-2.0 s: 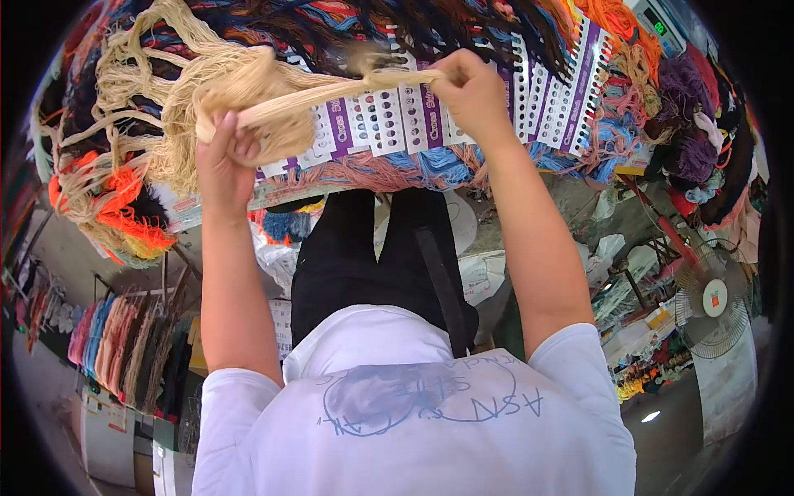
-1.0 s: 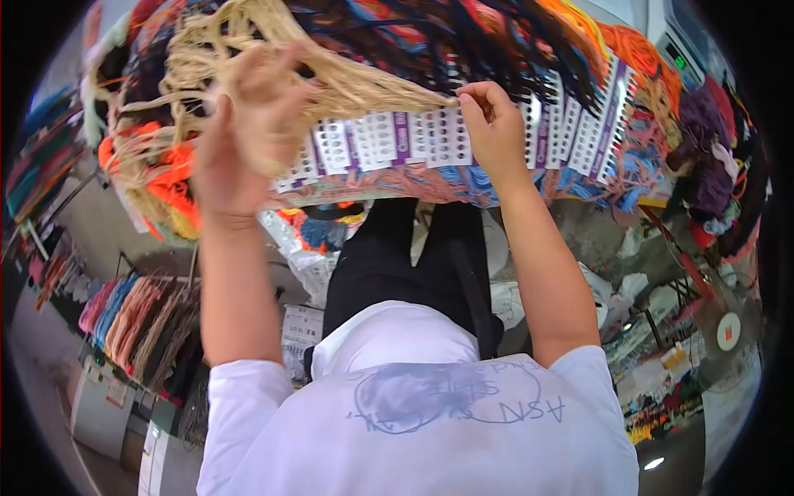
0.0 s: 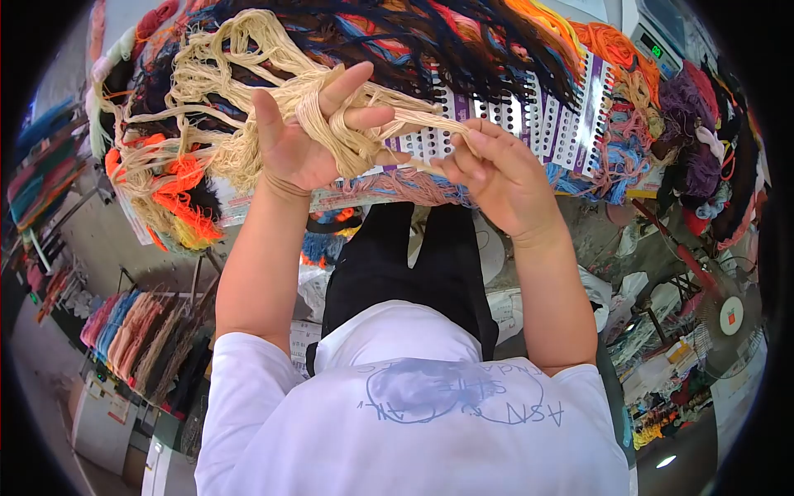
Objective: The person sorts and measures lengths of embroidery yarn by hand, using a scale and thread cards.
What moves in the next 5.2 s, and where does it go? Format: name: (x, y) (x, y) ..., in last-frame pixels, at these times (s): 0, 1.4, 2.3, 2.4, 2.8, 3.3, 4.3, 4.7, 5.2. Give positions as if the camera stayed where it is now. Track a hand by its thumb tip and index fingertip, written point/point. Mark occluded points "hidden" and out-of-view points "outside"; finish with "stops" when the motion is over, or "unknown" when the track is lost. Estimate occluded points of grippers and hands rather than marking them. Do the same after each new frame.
large beige yarn bundle: (267, 97) (315, 86) (322, 87) (317, 81) (347, 80) (342, 73) (289, 69) (290, 72) (277, 88)
beige yarn strand: (428, 122) (634, 143) (573, 133) (563, 127) (570, 127) (477, 103) (405, 75) hidden hidden
left hand: (251, 92)/(366, 57) (458, 100)/(452, 96) (437, 85)/(430, 85) (399, 70)/(400, 71) (475, 101)/(480, 92) (413, 91)/(406, 85) (225, 69)/(222, 65) (254, 94)/(397, 33) (219, 95)/(302, 72)
right hand: (478, 132)/(461, 137) (583, 134)/(574, 126) (505, 121)/(509, 106) (508, 123)/(512, 109) (514, 120)/(518, 98) (499, 115)/(501, 108) (494, 103)/(495, 98) (416, 143)/(433, 115) (623, 122)/(616, 122)

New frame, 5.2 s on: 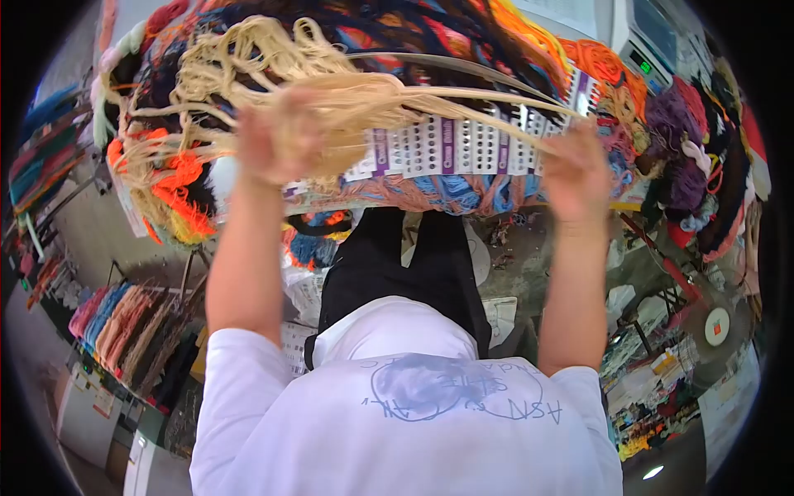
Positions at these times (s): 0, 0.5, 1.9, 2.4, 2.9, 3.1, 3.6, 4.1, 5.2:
large beige yarn bundle: (279, 97) (319, 67) (350, 72) (361, 63) (316, 74) (306, 67) (356, 51) (342, 65) (348, 70)
beige yarn strand: (502, 99) (651, 172) (565, 128) (479, 115) (423, 118) (377, 95) hidden hidden hidden
left hand: (227, 99)/(301, 84) (315, 60)/(329, 57) (468, 114)/(473, 103) (438, 98)/(432, 91) (307, 114)/(309, 112) (209, 73)/(214, 74) (331, 72)/(408, 35) (326, 88)/(452, 47) (485, 127)/(483, 121)
right hand: (597, 135)/(589, 135) (663, 203)/(658, 189) (508, 131)/(509, 113) (496, 126)/(498, 119) (498, 121)/(502, 120) (486, 128)/(493, 110) (480, 118)/(485, 105) (438, 141)/(449, 136) (533, 126)/(528, 126)

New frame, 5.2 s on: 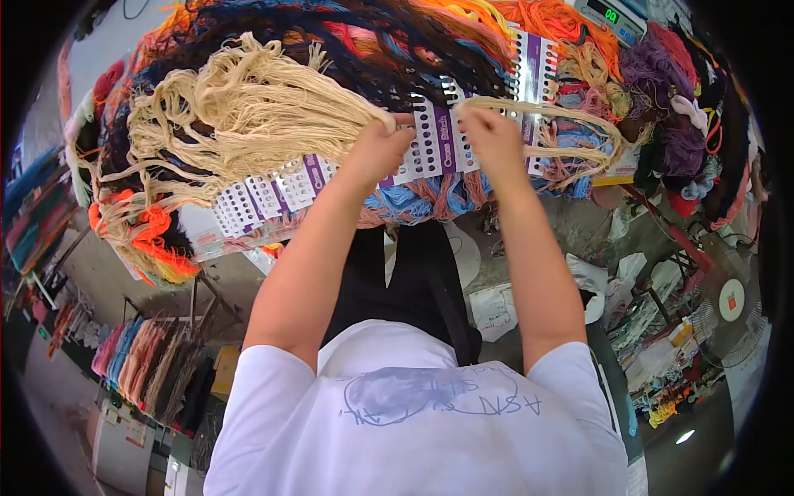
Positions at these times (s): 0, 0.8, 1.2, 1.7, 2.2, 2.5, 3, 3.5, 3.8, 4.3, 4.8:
large beige yarn bundle: (248, 112) (250, 112) (252, 104) (257, 102) (244, 109) (224, 106) (164, 142) (148, 178) (178, 144) (232, 105) (278, 109)
beige yarn strand: (577, 122) (540, 119) (528, 115) (427, 118) (373, 131) (294, 119) hidden hidden hidden hidden hidden
beige yarn strand: hidden hidden hidden hidden hidden hidden hidden (263, 154) (375, 76) (637, 202) (571, 139)
left hand: (410, 129)/(412, 121) (377, 106)/(373, 108) (382, 111)/(392, 98) (372, 115)/(364, 102) (281, 150)/(277, 153) (145, 140)/(144, 143) (124, 195)/(222, 79) (137, 191)/(279, 100) (133, 181)/(170, 169) (199, 114)/(212, 108) (453, 121)/(453, 116)
right hand: (468, 114)/(466, 115) (443, 128)/(438, 113) (448, 125)/(446, 108) (438, 124)/(438, 113) (448, 110)/(451, 108) (426, 120)/(433, 105) (318, 156)/(334, 130) (299, 163)/(298, 161) (571, 115)/(576, 136) (657, 242)/(653, 242) (475, 111)/(474, 108)

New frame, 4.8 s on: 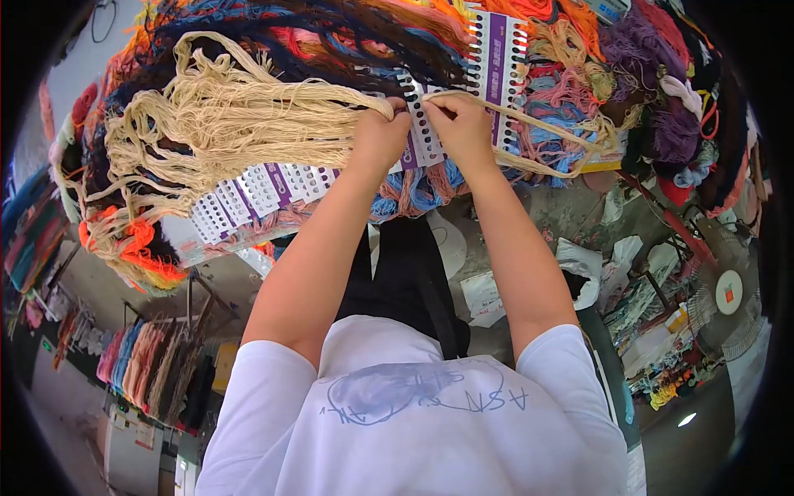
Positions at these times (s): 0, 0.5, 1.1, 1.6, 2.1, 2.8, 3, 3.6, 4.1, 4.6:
large beige yarn bundle: (230, 124) (233, 126) (226, 115) (234, 104) (227, 116) (151, 150) (111, 227) (171, 150) (187, 131) (243, 101)
beige yarn strand: (540, 126) (529, 121) (521, 120) (429, 108) (377, 119) (302, 120) hidden hidden hidden hidden
beige yarn strand: hidden hidden hidden hidden hidden hidden hidden (647, 308) (695, 190) (580, 125)
left hand: (409, 116)/(410, 110) (412, 111)/(413, 114) (362, 103)/(377, 88) (386, 106)/(371, 103) (285, 148)/(280, 153) (107, 219)/(137, 132) (116, 299)/(195, 111) (66, 227)/(68, 230) (62, 242)/(64, 253) (432, 99)/(424, 97)
right hand: (429, 104)/(429, 100) (430, 119)/(426, 110) (446, 121)/(445, 96) (429, 112)/(428, 98) (443, 93)/(446, 92) (409, 110)/(408, 105) (293, 213)/(290, 181) (723, 259)/(719, 264) (742, 269)/(742, 255) (467, 99)/(463, 99)

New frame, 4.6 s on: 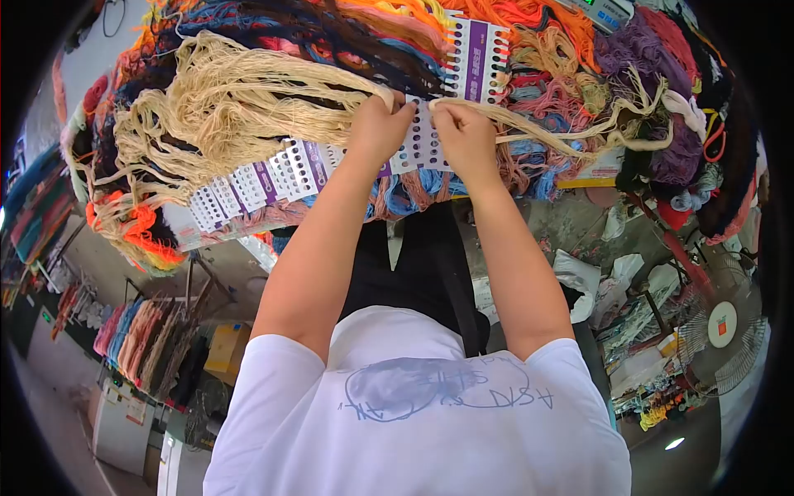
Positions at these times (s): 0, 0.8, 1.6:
beige yarn strand: (558, 139) (537, 132) (518, 116)
left hand: (408, 108)/(402, 106) (411, 112)/(407, 110) (420, 122)/(414, 112)
right hand: (439, 110)/(437, 110) (424, 127)/(425, 119) (441, 128)/(441, 97)

